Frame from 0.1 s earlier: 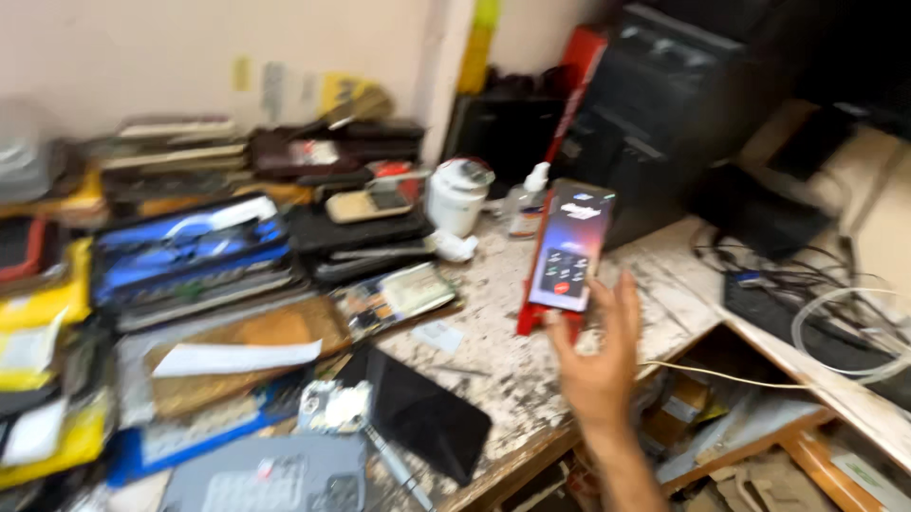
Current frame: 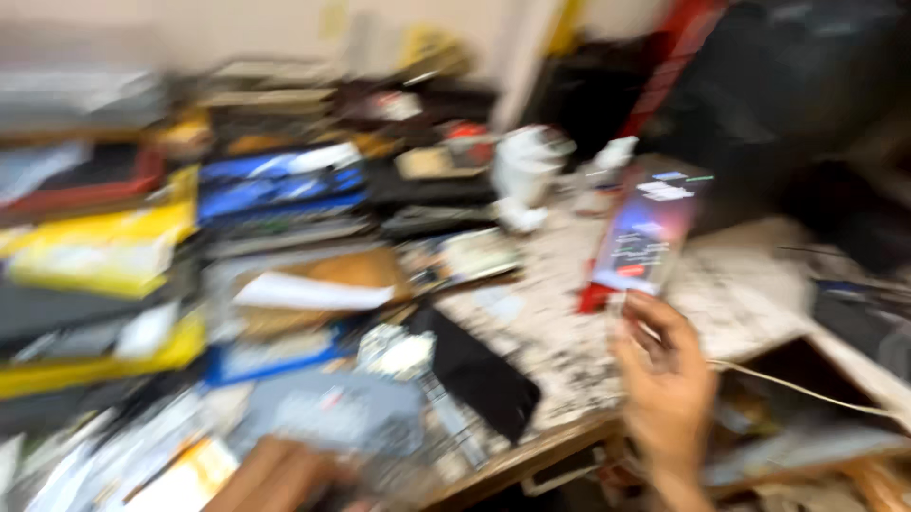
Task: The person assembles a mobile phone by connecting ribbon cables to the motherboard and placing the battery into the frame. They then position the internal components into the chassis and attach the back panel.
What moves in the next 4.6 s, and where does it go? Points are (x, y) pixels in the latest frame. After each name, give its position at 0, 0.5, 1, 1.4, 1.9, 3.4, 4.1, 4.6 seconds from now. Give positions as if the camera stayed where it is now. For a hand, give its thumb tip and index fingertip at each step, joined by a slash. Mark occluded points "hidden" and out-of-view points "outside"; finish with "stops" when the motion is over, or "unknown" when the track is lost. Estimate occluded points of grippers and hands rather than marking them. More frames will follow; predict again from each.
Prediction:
black phone chassis frame: (382, 481) (402, 458) (373, 444) (369, 487) (367, 491) (354, 462) (351, 461) (363, 487)
left hand: (367, 477)/(351, 450) (396, 470)/(380, 442) (391, 441)/(370, 370) (278, 453)/(332, 384) (284, 479)/(345, 408) (348, 484)/(347, 395) (352, 473)/(347, 394) (315, 462)/(351, 390)
right hand: (613, 329)/(632, 298) (446, 473)/(439, 438) (443, 462)/(435, 440) (437, 470)/(429, 454) (411, 480)/(408, 450) (385, 467)/(396, 438) (380, 459)/(387, 424) (427, 398)/(425, 391)

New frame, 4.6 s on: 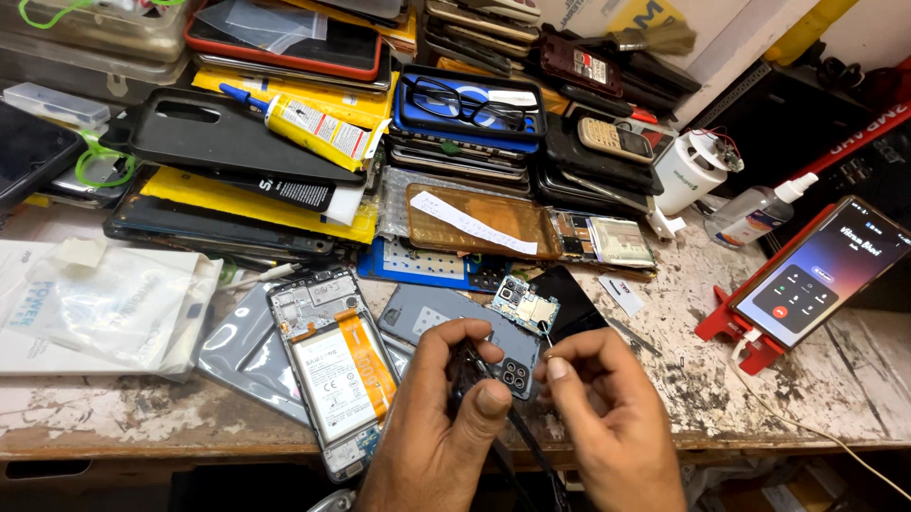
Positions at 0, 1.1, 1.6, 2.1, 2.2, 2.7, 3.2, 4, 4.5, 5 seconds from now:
black phone chassis frame: (501, 424) (502, 419) (500, 416) (485, 408) (485, 406) (494, 422) (490, 424) (467, 416) (449, 418) (431, 448)
left hand: (490, 385)/(486, 331) (492, 420)/(484, 334) (489, 416)/(480, 333) (486, 410)/(482, 332) (483, 400)/(481, 331) (478, 380)/(479, 331) (468, 372)/(479, 333) (410, 404)/(461, 322) (475, 438)/(461, 337) (492, 475)/(454, 377)
right hand: (551, 365)/(548, 358) (540, 407)/(541, 390) (531, 411)/(531, 399) (524, 420)/(522, 396) (521, 423)/(518, 397) (531, 423)/(527, 403) (538, 438)/(525, 413) (522, 432)/(521, 397) (516, 460)/(523, 424) (513, 501)/(520, 472)

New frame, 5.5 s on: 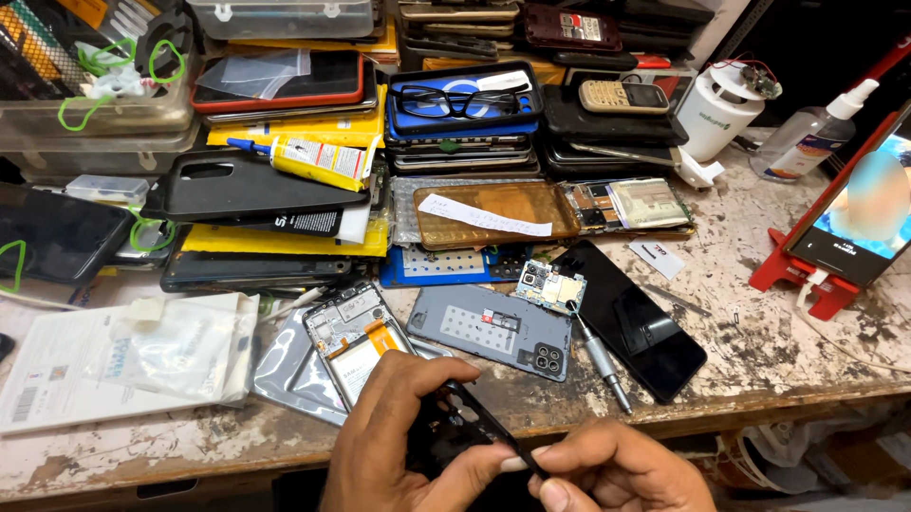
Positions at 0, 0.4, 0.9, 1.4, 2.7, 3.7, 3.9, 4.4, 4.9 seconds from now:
black phone chassis frame: (461, 441) (464, 429) (474, 422) (473, 423) (476, 419) (478, 415) (478, 416) (478, 422) (478, 447)
left hand: (512, 460)/(469, 369) (502, 450)/(462, 363) (488, 440)/(449, 356) (488, 440)/(449, 351) (487, 434)/(445, 351) (490, 434)/(447, 347) (493, 430)/(447, 349) (486, 436)/(446, 355) (507, 469)/(474, 378)
right hand: (553, 483)/(554, 456) (557, 470)/(561, 446) (559, 452)/(556, 426) (555, 451)/(551, 424) (562, 447)/(555, 421) (542, 436)/(538, 410) (535, 435)/(532, 412) (552, 442)/(536, 422) (536, 455)/(535, 460)

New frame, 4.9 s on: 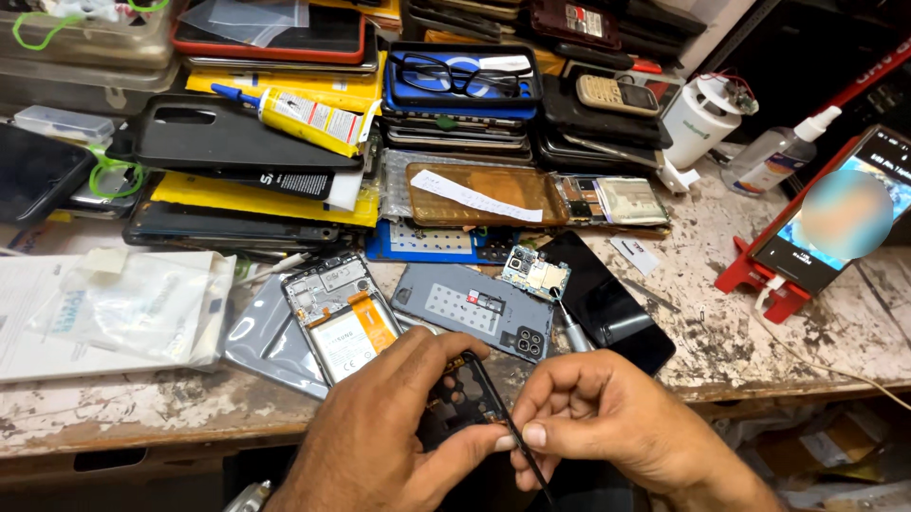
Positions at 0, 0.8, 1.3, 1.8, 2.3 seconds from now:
black phone chassis frame: (473, 418) (472, 422) (471, 418) (466, 378) (477, 388)
left hand: (504, 440)/(473, 349) (503, 450)/(482, 354) (499, 445)/(478, 350) (476, 391)/(437, 318) (467, 373)/(464, 323)
right hand: (529, 428)/(525, 434) (529, 436)/(526, 438) (527, 425)/(521, 428) (501, 405)/(507, 379) (521, 380)/(524, 364)

